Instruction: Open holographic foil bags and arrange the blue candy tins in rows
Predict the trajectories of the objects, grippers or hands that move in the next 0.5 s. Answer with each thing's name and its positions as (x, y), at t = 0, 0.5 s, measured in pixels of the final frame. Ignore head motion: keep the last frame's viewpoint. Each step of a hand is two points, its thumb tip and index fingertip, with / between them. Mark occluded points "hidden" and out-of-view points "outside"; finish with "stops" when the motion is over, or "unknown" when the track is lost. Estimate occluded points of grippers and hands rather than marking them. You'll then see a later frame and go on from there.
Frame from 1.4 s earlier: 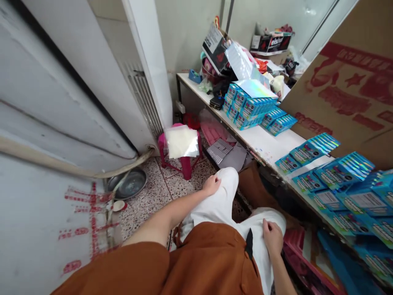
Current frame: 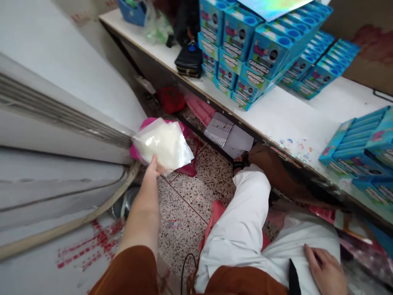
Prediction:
pink plastic stool: (165, 149) (171, 158)
stack of clear plastic bags: (163, 145) (168, 157)
left hand: (157, 154)/(163, 157) (160, 169)/(167, 165)

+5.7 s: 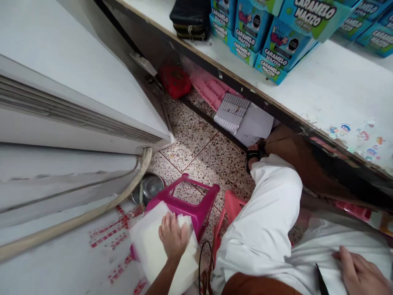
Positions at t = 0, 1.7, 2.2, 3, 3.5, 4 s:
pink plastic stool: (181, 211) hidden hidden (176, 196) stops
stack of clear plastic bags: (163, 248) hidden hidden (157, 235) stops
right hand: (339, 252)/(334, 259) (345, 254)/(332, 253) (369, 282)/(345, 275) (312, 222)/(318, 232) (346, 232)/(331, 242) unknown

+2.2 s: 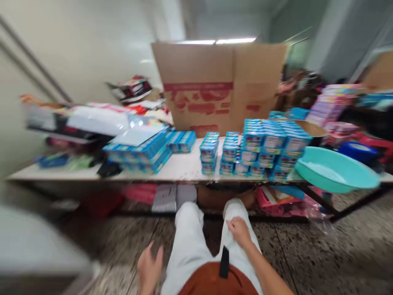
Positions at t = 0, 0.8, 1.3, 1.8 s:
left hand: (172, 234)/(166, 228) (181, 227)/(173, 215) (172, 225)/(168, 218) (136, 196)/(138, 202)
right hand: (227, 220)/(230, 230) (211, 218)/(218, 222) (202, 206)/(210, 217) unknown

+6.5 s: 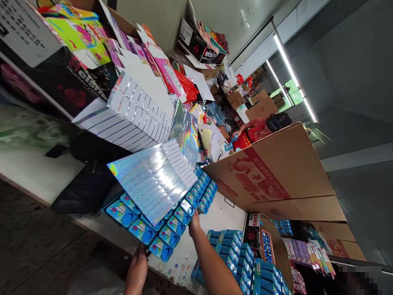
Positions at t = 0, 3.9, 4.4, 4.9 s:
tray of blue candy tins: (174, 229) (180, 220) (182, 220) (181, 223)
right hand: (192, 204)/(188, 203) (194, 203)/(189, 201) (198, 199)/(193, 198) (200, 201)/(195, 198)

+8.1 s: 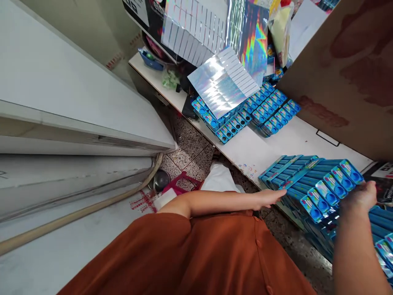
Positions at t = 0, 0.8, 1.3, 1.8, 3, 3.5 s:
holographic foil sheet: (223, 82) (223, 87) (227, 93) (254, 95) (225, 223) (239, 229)
left hand: (290, 193)/(287, 198) (223, 71)/(219, 60) (221, 73)/(212, 68) (225, 76)/(223, 84) (236, 213)/(234, 203) (240, 217)/(244, 221)

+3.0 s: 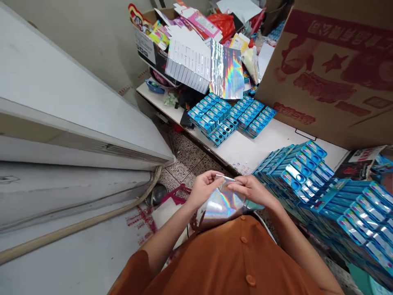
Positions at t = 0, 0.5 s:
left hand: (224, 179)/(223, 175) (226, 179)/(230, 186)
right hand: (228, 186)/(237, 193) (232, 187)/(226, 175)

